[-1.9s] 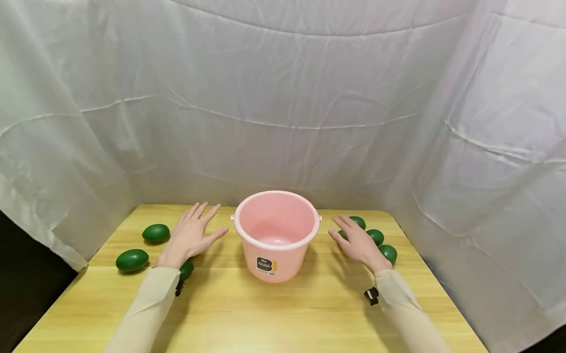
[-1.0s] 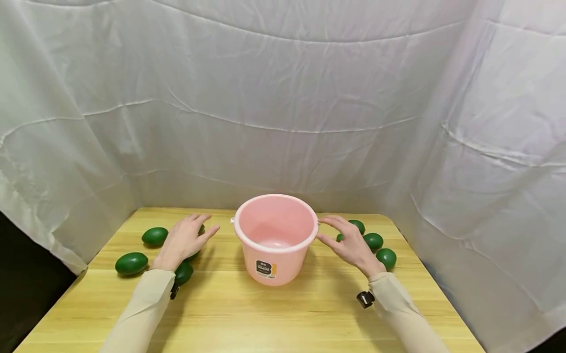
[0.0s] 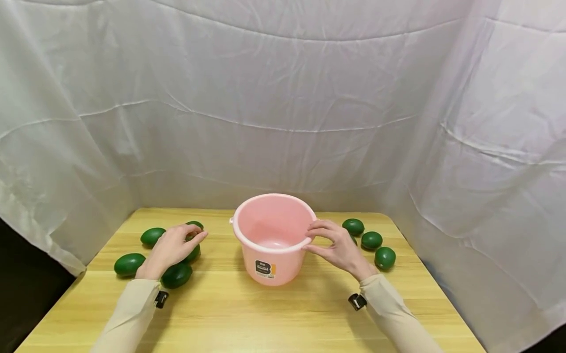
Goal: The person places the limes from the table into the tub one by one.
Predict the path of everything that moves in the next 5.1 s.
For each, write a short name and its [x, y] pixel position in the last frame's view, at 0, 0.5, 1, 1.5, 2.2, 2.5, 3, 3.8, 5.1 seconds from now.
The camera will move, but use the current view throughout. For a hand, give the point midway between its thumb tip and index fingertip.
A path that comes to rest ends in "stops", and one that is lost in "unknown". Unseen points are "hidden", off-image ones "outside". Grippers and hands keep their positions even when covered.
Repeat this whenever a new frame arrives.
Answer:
green lime: [177, 275] [177, 275] [177, 275] [177, 275] [178, 273] [178, 273] [174, 268] [169, 262] [170, 242]
left hand: [209, 234] [200, 240] [192, 245] [187, 258] [188, 268] [188, 270] [187, 265] [185, 255] [186, 232]

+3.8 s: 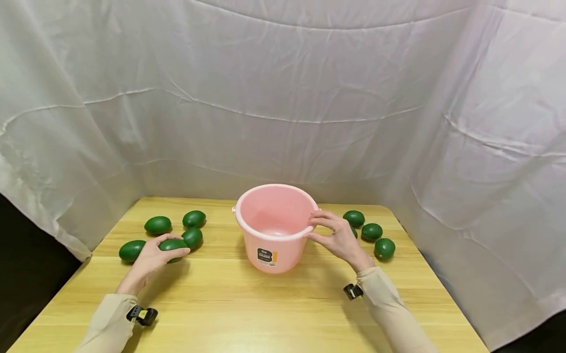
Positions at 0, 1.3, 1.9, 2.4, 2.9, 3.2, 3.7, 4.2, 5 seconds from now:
green lime: [173, 249] [174, 229] [184, 215] [191, 213] [197, 210] [203, 207] [211, 203] [226, 197] [256, 200]
left hand: [188, 244] [189, 221] [199, 208] [205, 205] [211, 202] [217, 201] [226, 197] [241, 192] [270, 202]

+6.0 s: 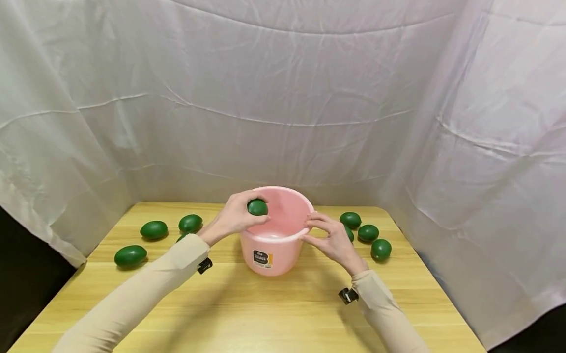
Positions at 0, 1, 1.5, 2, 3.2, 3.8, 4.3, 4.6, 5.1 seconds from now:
green lime: [256, 208] [256, 208] [256, 208] [255, 208] [267, 235] hidden hidden hidden hidden
left hand: [271, 210] [270, 211] [271, 212] [269, 211] [268, 209] [258, 207] [243, 207] [235, 209] [222, 216]

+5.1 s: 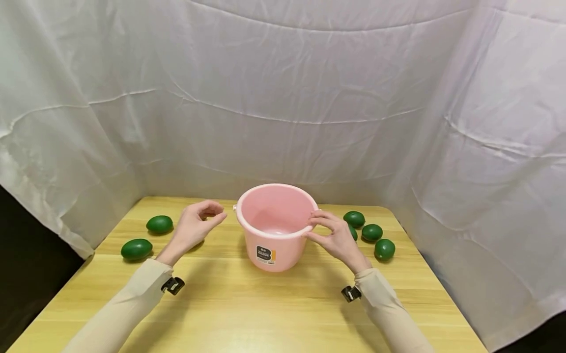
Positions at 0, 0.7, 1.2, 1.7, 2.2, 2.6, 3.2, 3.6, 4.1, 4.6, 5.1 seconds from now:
green lime: [196, 244] [196, 244] [196, 244] [196, 244] [196, 244] [194, 242] [195, 240] [195, 238] [193, 230] [194, 224] [202, 218]
left hand: [227, 213] [208, 216] [198, 216] [194, 223] [196, 229] [198, 231] [198, 235] [198, 232] [202, 222] [205, 216] [212, 209]

